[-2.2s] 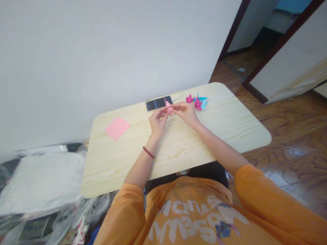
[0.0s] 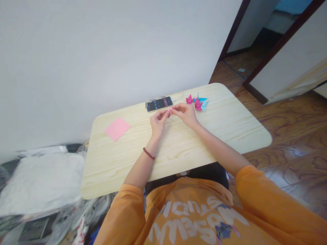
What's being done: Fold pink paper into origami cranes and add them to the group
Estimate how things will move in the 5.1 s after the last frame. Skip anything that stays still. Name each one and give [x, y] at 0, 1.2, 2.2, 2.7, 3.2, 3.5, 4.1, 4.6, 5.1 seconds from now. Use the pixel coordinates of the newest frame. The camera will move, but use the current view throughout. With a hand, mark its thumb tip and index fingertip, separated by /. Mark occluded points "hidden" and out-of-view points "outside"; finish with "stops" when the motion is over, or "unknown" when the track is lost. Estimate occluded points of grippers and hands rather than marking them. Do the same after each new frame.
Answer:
left hand: [170, 111]/[170, 111] [172, 113]/[171, 112] [171, 113]/[169, 111] [174, 114]/[170, 111] [172, 113]/[169, 113] [171, 113]/[170, 113] [170, 111]/[169, 113] [170, 111]/[162, 113] [173, 113]/[165, 116]

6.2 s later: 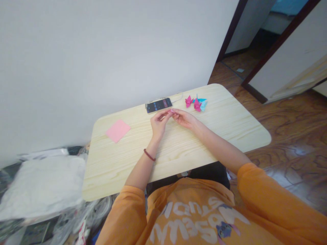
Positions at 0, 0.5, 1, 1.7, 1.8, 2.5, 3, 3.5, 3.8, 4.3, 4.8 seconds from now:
left hand: [172, 114]/[169, 110] [169, 113]/[165, 111] [166, 111]/[163, 112] [167, 112]/[164, 113] [167, 112]/[164, 113] [169, 113]/[167, 114] [169, 114]/[166, 113] [166, 112]/[164, 112] [165, 113]/[163, 111] stops

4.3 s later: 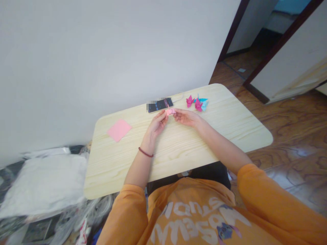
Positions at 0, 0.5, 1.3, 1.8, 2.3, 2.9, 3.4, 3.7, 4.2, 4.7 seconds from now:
left hand: [166, 114]/[165, 110] [166, 114]/[164, 111] [165, 114]/[165, 106] [170, 114]/[168, 108] [169, 115]/[168, 112] [169, 115]/[169, 113] [168, 114]/[167, 112] [170, 115]/[168, 111] [166, 111]/[164, 103] [167, 112]/[164, 105]

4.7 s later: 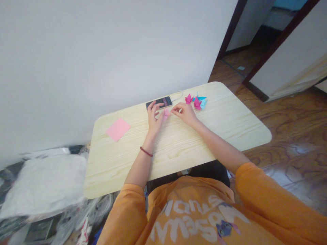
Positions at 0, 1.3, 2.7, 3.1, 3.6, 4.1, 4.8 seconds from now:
light pink paper crane: [166, 113] [169, 118] [170, 118] [169, 114] [168, 111] stops
left hand: [166, 111]/[163, 104] [172, 118]/[170, 119] [173, 117]/[172, 118] [171, 113]/[170, 114] stops

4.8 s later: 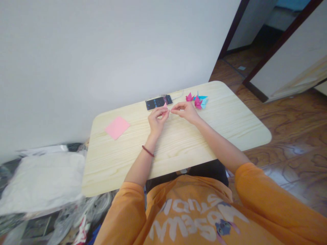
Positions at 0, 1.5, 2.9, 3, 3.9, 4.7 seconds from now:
left hand: [170, 111]/[170, 112] [169, 109]/[167, 106] [168, 110]/[164, 109] [168, 110]/[164, 109] [161, 108]/[160, 108] [163, 109]/[159, 107]
right hand: [169, 111]/[172, 111] [171, 111]/[172, 110] [171, 108]/[173, 109] [171, 109]/[173, 109] [174, 106]/[178, 106] [176, 110]/[170, 102]

